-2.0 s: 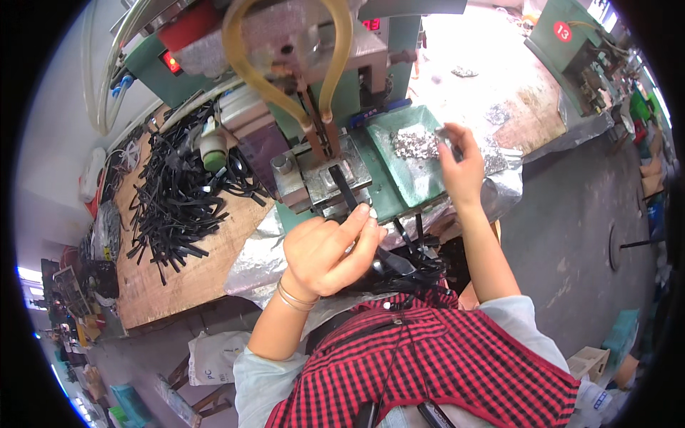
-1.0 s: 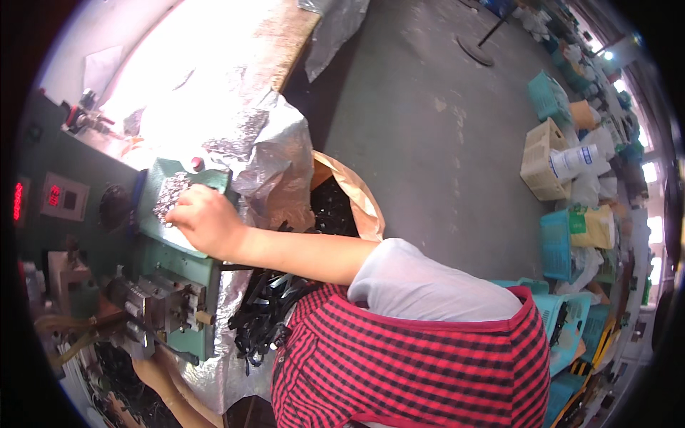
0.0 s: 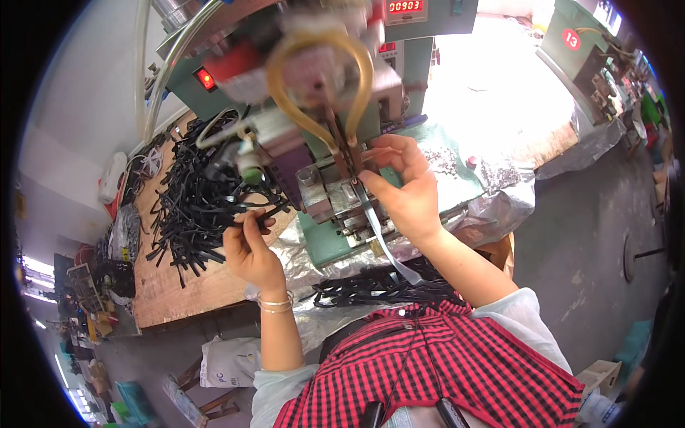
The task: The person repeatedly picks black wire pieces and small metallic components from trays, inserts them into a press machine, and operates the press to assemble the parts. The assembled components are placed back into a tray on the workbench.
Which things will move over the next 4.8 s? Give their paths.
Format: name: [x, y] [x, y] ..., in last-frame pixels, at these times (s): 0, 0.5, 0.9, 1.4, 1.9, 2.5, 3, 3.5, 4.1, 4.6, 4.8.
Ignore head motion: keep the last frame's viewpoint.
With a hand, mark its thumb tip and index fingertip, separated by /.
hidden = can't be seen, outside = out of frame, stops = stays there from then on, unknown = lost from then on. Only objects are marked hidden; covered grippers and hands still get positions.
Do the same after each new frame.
black plastic strip: [257, 219] [376, 218] [374, 224] [385, 237] [385, 237] [385, 237] hidden hidden hidden hidden hidden
black plastic strip: hidden hidden hidden hidden hidden [250, 190] [297, 241] [376, 218] [383, 238] stops
black plastic strip: hidden hidden hidden hidden hidden hidden hidden hidden hidden [259, 194] [257, 211]
translucent air hoses: [150, 80] [150, 80] [150, 80] [160, 91] [155, 97] [146, 85] stops
left hand: [247, 219]/[252, 221] [392, 240]/[393, 238] [385, 245]/[391, 239] [134, 84]/[145, 73] [137, 79]/[140, 74] [259, 206]/[260, 201] [330, 244]/[329, 237] [383, 235]/[383, 233] [270, 244]/[256, 236] [275, 203]/[263, 207] [256, 224]/[249, 222]
right hand: [363, 177]/[374, 146] [449, 145]/[457, 118] [423, 172]/[430, 168] [437, 168]/[437, 156] [445, 171]/[445, 164] [370, 171]/[375, 148] [389, 188]/[382, 148] [450, 172]/[449, 164] [439, 172]/[444, 170] [441, 166]/[440, 159] [458, 184]/[461, 180]

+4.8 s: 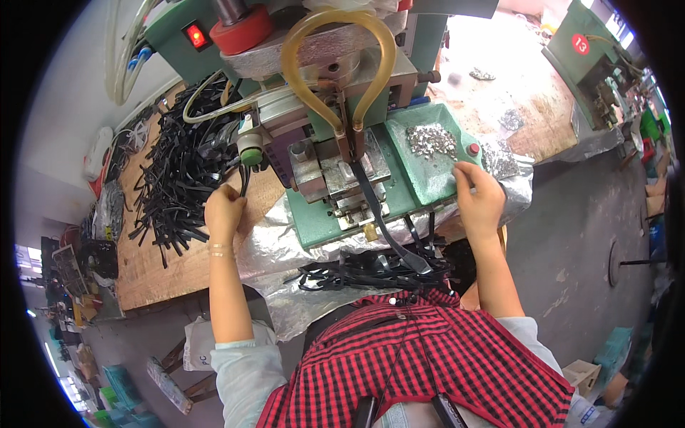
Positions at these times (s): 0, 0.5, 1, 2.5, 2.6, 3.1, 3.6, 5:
black plastic strip: [243, 187] [244, 188] [365, 206] [376, 224] [376, 224] [376, 224] hidden hidden
black plastic strip: hidden hidden hidden hidden [234, 196] [245, 193] [368, 205] [385, 222]
left hand: [242, 201]/[235, 199] [238, 184]/[239, 188] [377, 229]/[374, 228] [240, 207]/[237, 203] [238, 208]/[232, 203] [247, 190]/[250, 192] [383, 217]/[381, 219] [239, 183]/[232, 176]
right hand: [457, 170]/[461, 167] [362, 151]/[369, 122] [387, 163]/[380, 119] [480, 184]/[480, 178] [480, 185]/[482, 179] [362, 155]/[372, 125] [411, 145]/[416, 103] [469, 178]/[468, 171]

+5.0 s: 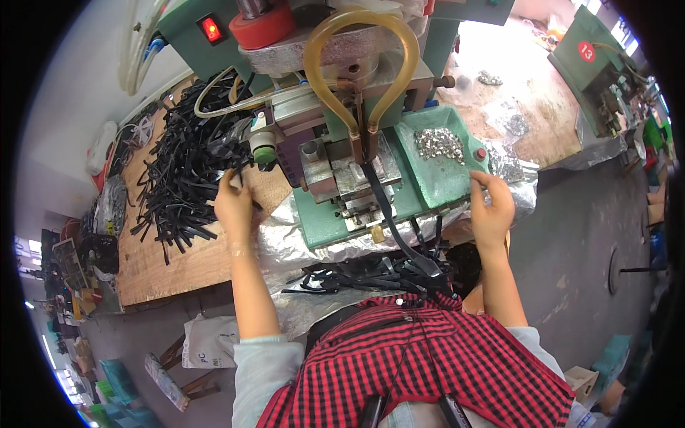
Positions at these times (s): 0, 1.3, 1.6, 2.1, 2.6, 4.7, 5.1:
black plastic strip: [240, 178] [379, 207] [378, 210] [395, 220] [395, 220] hidden hidden
black plastic strip: hidden hidden hidden hidden [241, 154] [390, 224] [390, 224]
left hand: [243, 182]/[236, 175] [395, 219]/[393, 215] [387, 217]/[394, 213] [232, 181]/[230, 173] [247, 160]/[240, 155] [214, 226]/[207, 217] [239, 196]/[233, 196]
right hand: [475, 182]/[475, 175] [460, 140]/[465, 119] [436, 158]/[441, 155] [455, 153]/[456, 150] [472, 167]/[473, 159] [442, 161]/[446, 157] [469, 168]/[468, 161]

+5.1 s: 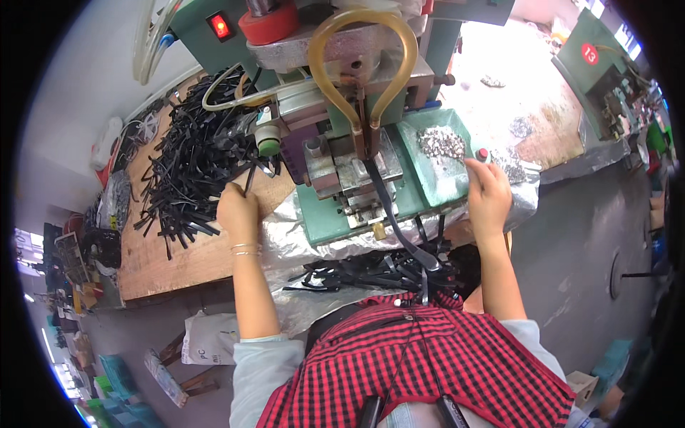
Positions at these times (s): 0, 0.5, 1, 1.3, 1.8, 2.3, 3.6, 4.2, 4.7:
black plastic strip: [249, 181] [249, 182] [272, 262] [382, 205] [392, 213] [392, 214] hidden hidden hidden
black plastic strip: hidden hidden hidden hidden hidden [243, 155] [296, 244] [378, 211] [396, 223]
left hand: [243, 194]/[238, 194] [245, 176]/[249, 180] [295, 212]/[288, 202] [401, 221]/[397, 218] [385, 241]/[386, 227] [252, 160]/[238, 166] [329, 228]/[321, 223] [394, 214]/[394, 210] [258, 201]/[253, 192]
right hand: [472, 167]/[470, 161] [411, 158]/[410, 146] [368, 165]/[377, 114] [448, 143]/[455, 112] [441, 161]/[447, 159] [446, 153]/[444, 146] [372, 165]/[383, 116] [442, 162]/[446, 156] [448, 157]/[451, 156]

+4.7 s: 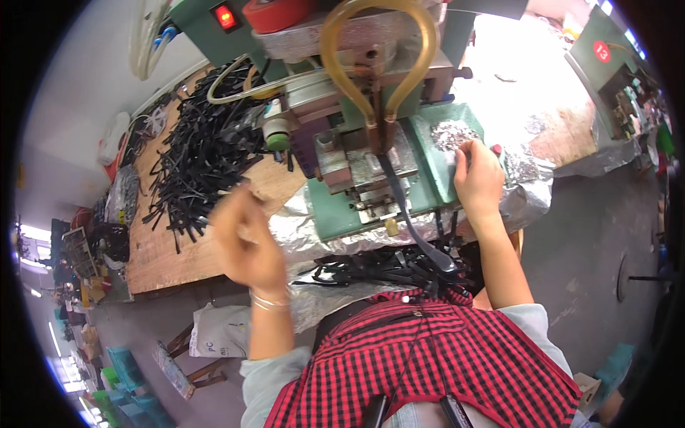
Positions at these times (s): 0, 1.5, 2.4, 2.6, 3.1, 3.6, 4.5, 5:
black plastic strip: hidden [312, 209] [403, 217] [403, 217] [403, 217] [403, 217] hidden hidden
black plastic strip: hidden [251, 212] [251, 212] [251, 212] [235, 210] [247, 188] [399, 203] [400, 202]
left hand: [266, 196]/[260, 187] [321, 210]/[315, 202] [356, 235]/[361, 226] [190, 240]/[182, 233] [241, 206]/[237, 205] [240, 179]/[249, 186] [404, 217]/[409, 210] [398, 220]/[411, 209]
right hand: [460, 152]/[464, 151] [387, 160]/[398, 110] [444, 151]/[449, 149] [460, 156]/[463, 152] [481, 165]/[479, 155] [426, 143]/[424, 130] [460, 162]/[448, 144] [450, 161]/[457, 160]

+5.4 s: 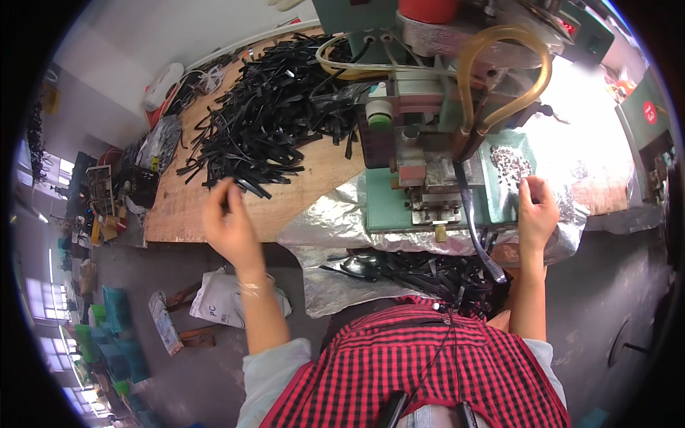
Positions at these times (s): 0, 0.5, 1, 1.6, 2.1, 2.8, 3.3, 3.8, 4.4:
black plastic strip: hidden [257, 185] [315, 153] [373, 160] [467, 210] [468, 225] [468, 225] [468, 225] hidden
black plastic strip: hidden hidden hidden hidden hidden hidden [281, 177] [330, 160] [461, 211]
left hand: [238, 187]/[232, 181] [257, 170]/[256, 183] [299, 141]/[310, 147] [394, 144]/[398, 128] [460, 215]/[471, 212] [198, 195]/[194, 185] [279, 164]/[277, 176] [317, 147]/[322, 146] [467, 222]/[471, 215]
right hand: [523, 182]/[525, 180] [529, 183]/[527, 177] [508, 169]/[510, 158] [460, 182]/[480, 124] [518, 184]/[521, 173] [513, 170]/[515, 169] [546, 209]/[548, 200] [461, 158]/[472, 134] [504, 165]/[514, 130]

